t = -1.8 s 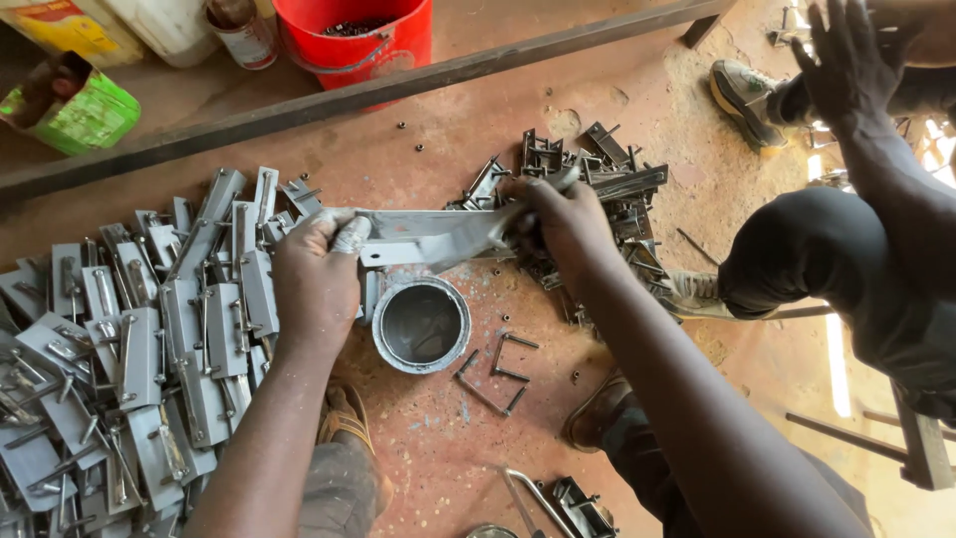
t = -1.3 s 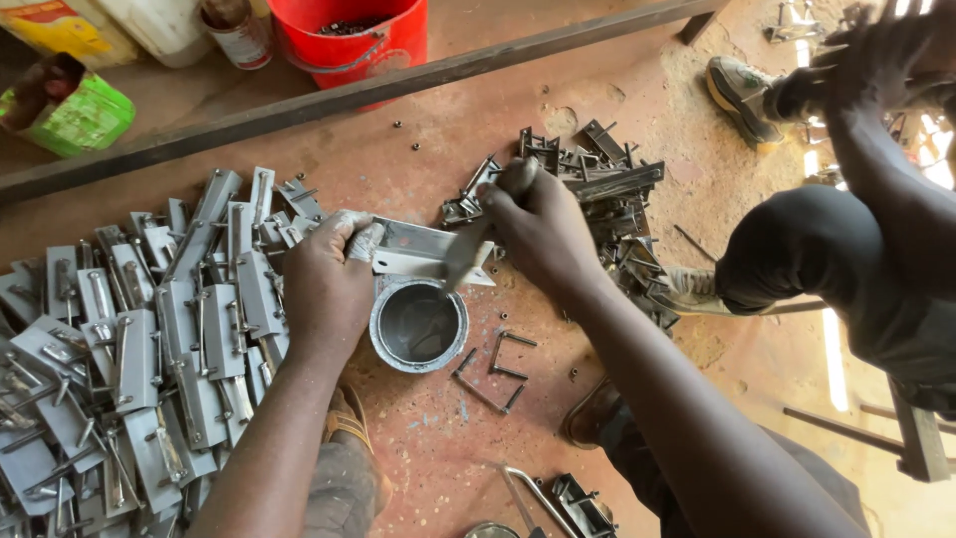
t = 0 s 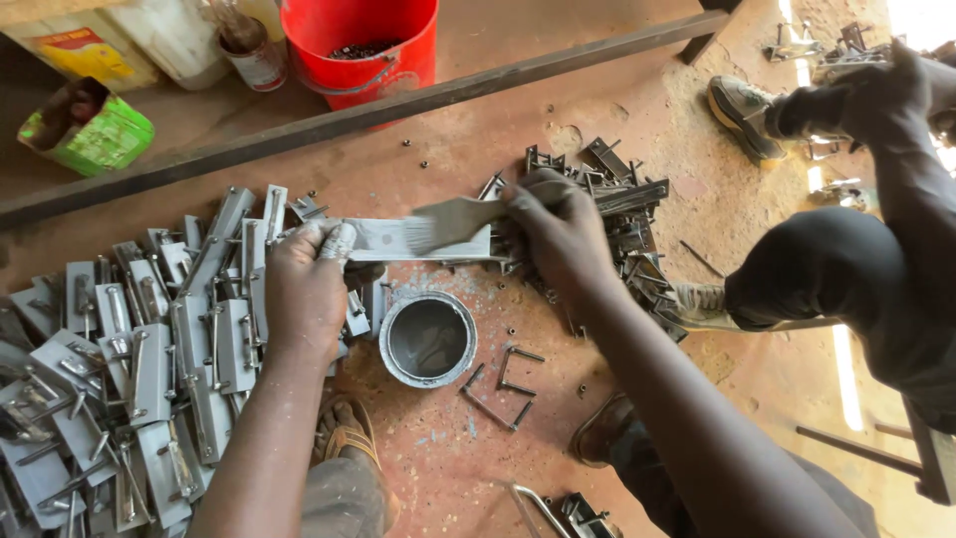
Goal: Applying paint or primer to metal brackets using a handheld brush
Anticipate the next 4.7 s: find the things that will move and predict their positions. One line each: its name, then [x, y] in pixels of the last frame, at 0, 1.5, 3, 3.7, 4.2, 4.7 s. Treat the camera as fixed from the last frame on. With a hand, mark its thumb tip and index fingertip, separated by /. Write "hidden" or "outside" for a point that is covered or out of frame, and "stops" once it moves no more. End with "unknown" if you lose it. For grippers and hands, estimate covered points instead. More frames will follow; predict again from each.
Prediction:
gray painted angle bracket: [406, 241] [333, 213] [353, 191] [393, 228] [449, 227] [423, 224]
flat paintbrush: [481, 214] [469, 271] hidden [567, 198] [556, 201] [569, 195]
left hand: [349, 230]/[361, 228] [292, 216]/[298, 211] [310, 183]/[328, 190] [345, 212]/[352, 216] [392, 208]/[401, 210] [371, 205]/[382, 209]
right hand: [504, 188]/[507, 196] [482, 284]/[475, 264] [431, 338]/[427, 333] [631, 190]/[618, 196] [598, 193]/[580, 188] [599, 188]/[589, 183]

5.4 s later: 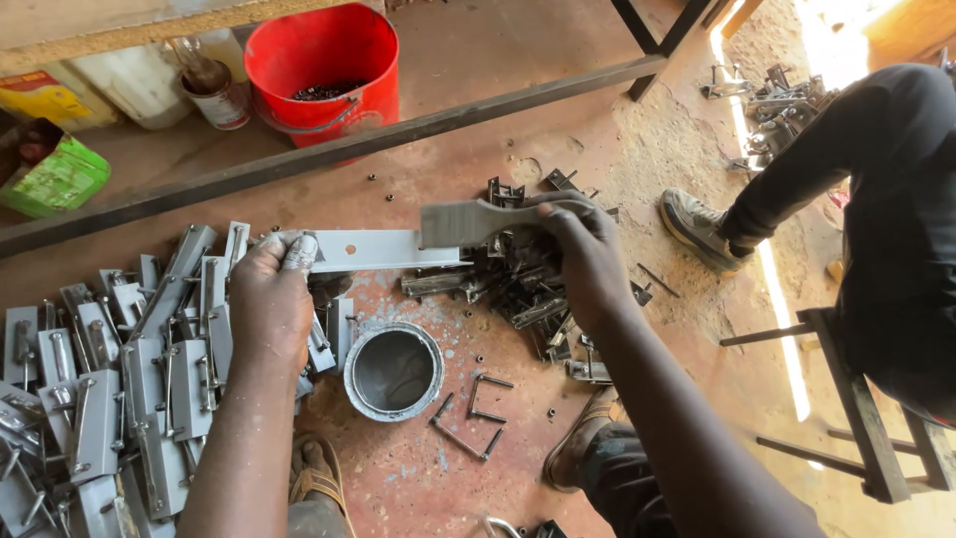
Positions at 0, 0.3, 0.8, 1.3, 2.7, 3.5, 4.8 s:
gray painted angle bracket: [376, 250] [377, 259] [374, 256] [361, 264] [408, 314] [357, 287] [369, 307]
flat paintbrush: [493, 221] [507, 213] [541, 224] [526, 200] [452, 234] [460, 286] hidden
left hand: [312, 240]/[320, 239] [321, 244]/[337, 245] [308, 252]/[325, 239] [351, 296]/[365, 285] [360, 286]/[370, 277] [296, 284]/[304, 262] [319, 267]/[330, 261]
right hand: [542, 215]/[530, 213] [555, 208]/[539, 208] [568, 214]/[561, 212] [576, 197]/[563, 194] [496, 221]/[487, 224] [469, 269]/[470, 267] [470, 400]/[483, 405]

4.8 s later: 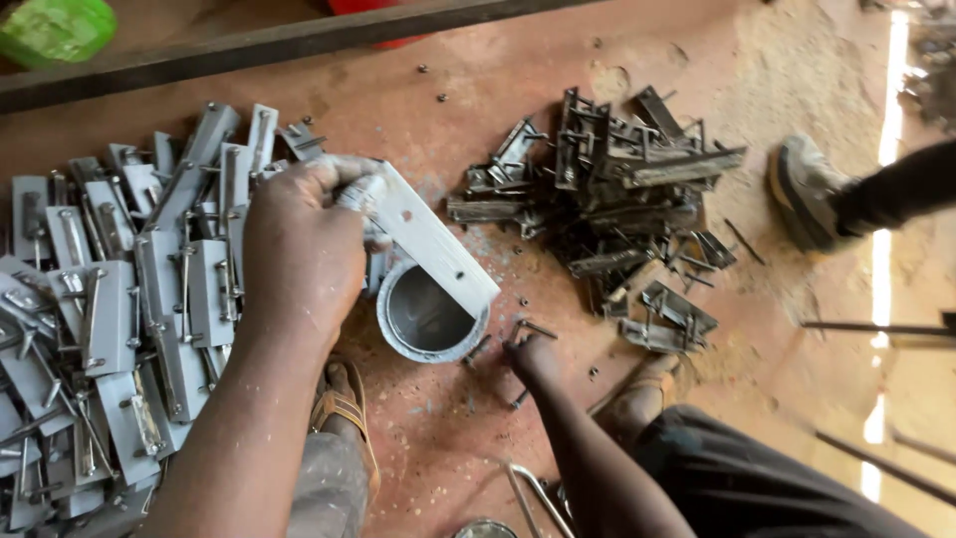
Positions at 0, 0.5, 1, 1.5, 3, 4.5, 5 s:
gray painted angle bracket: [430, 242] [452, 251] [480, 259] [480, 259] [439, 246] [467, 312] [448, 339]
flat paintbrush: hidden hidden hidden hidden [608, 371] [565, 246] [588, 378]
narrow metal U-bolt: [520, 335] [514, 341] [516, 332] [529, 335] [507, 307] [474, 272] [475, 409]
left hand: [370, 180]/[385, 173] [397, 190]/[409, 184] [433, 196]/[440, 190] [430, 203]/[441, 194] [373, 184]/[391, 186] [446, 232]/[462, 218] [421, 244]/[438, 227]
right hand: [509, 343]/[522, 349] [524, 339]/[526, 341] [496, 355]/[502, 353] [495, 352]/[503, 354] [535, 236]/[537, 261] [514, 263]/[496, 229] [489, 314]/[489, 327]

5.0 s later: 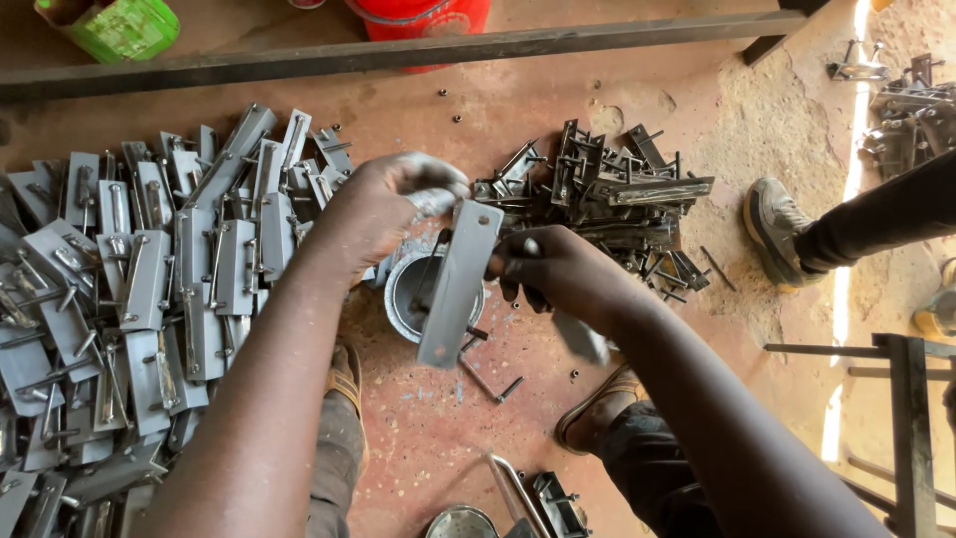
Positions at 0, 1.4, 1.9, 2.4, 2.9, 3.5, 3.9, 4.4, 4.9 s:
gray painted angle bracket: [459, 284] [472, 189] [436, 198] [444, 241] [440, 239] [410, 157] [413, 120] [416, 140] [433, 165]
flat paintbrush: [568, 321] [568, 308] [573, 191] [502, 236] [507, 235] [621, 145] [566, 174] [593, 187] [590, 206]
narrow metal U-bolt: [484, 299] hidden hidden hidden hidden [424, 141] [447, 96] [450, 119] [453, 153]
left hand: [444, 206]/[459, 194] [481, 198]/[464, 244] [426, 216]/[395, 237] [437, 237]/[385, 249] [439, 231]/[382, 246] [436, 208]/[368, 159] [450, 176]/[378, 92] [452, 196]/[390, 123] [453, 223]/[394, 164]
right hand: [493, 265]/[491, 278] [508, 244]/[495, 256] [584, 172]/[590, 178] [508, 219]/[514, 217] [522, 222]/[522, 216] [673, 126]/[649, 152] [627, 151]/[612, 169] [655, 149]/[658, 166] [587, 160]/[590, 173]

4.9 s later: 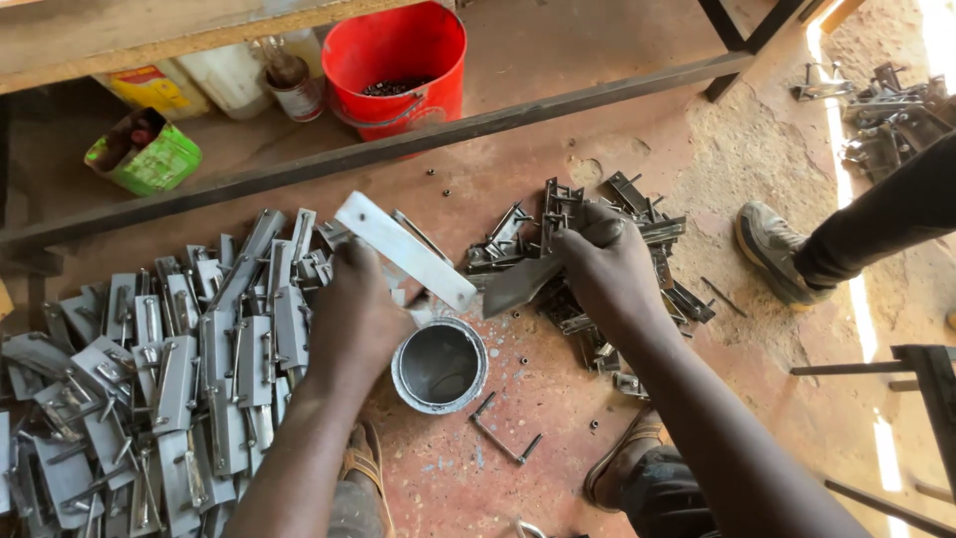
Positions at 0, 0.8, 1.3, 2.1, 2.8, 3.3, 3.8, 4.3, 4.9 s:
gray painted angle bracket: [406, 251] [404, 254] [448, 288] [436, 287] [424, 274] [407, 254] [432, 274] [445, 266] [450, 278]
flat paintbrush: [538, 273] [561, 257] [570, 200] [501, 276] [543, 417] [558, 466] [607, 329] [544, 363] [521, 371]
narrow metal U-bolt: [423, 238] [415, 236] [424, 260] [436, 291] [412, 272] [395, 255] [417, 289] [428, 311] [434, 319]
wide metal U-bolt: [497, 439] [497, 439] [497, 439] [497, 439] [497, 439] [500, 424] [569, 245] [511, 290] [487, 301]
left hand: [431, 299]/[372, 255] [428, 279]/[388, 254] [439, 299]/[426, 284] [395, 307]/[394, 302] [389, 284]/[388, 286] [368, 268]/[374, 278] [390, 255]/[402, 271] [402, 251]/[416, 273] [409, 265]/[416, 291]
right hand: [528, 235]/[534, 245] [590, 224]/[593, 237] [616, 180]/[622, 198] [522, 242]/[527, 255] [528, 343]/[542, 347] [501, 425]/[513, 427] [570, 252]/[576, 268] [520, 276]/[507, 285] [494, 288]/[487, 301]

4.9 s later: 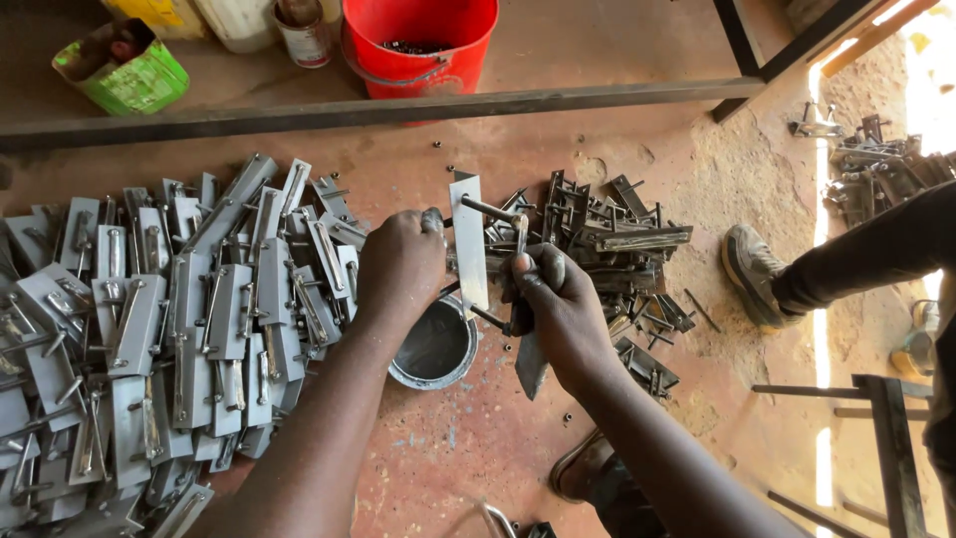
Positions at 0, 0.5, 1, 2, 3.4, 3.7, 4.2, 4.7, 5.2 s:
gray painted angle bracket: [469, 244] [494, 254] [504, 263] [486, 284] hidden hidden hidden hidden hidden
flat paintbrush: [533, 347] [546, 287] [543, 271] hidden hidden [612, 354] [665, 335] [635, 341] [582, 368]
narrow metal U-bolt: [447, 284] [469, 242] [472, 297] hidden hidden hidden hidden hidden hidden
bare steel bracket with bolts: hidden hidden hidden hidden hidden hidden [587, 319] [546, 247] [506, 272]
left hand: [430, 224]/[430, 253] [456, 220]/[454, 242] [462, 238]/[471, 261] [448, 272]/[454, 271] [495, 300]/[489, 305] [527, 352]/[529, 351] [515, 357]/[515, 349] [531, 299]/[525, 322] [510, 238]/[501, 257]
right hand: [519, 259]/[506, 273] [496, 265]/[511, 263] [483, 287]/[515, 255] [494, 299]/[486, 264] [473, 339]/[473, 329] [535, 343]/[534, 334] [603, 319]/[594, 305] [577, 288]/[567, 280] [524, 283]/[537, 275]

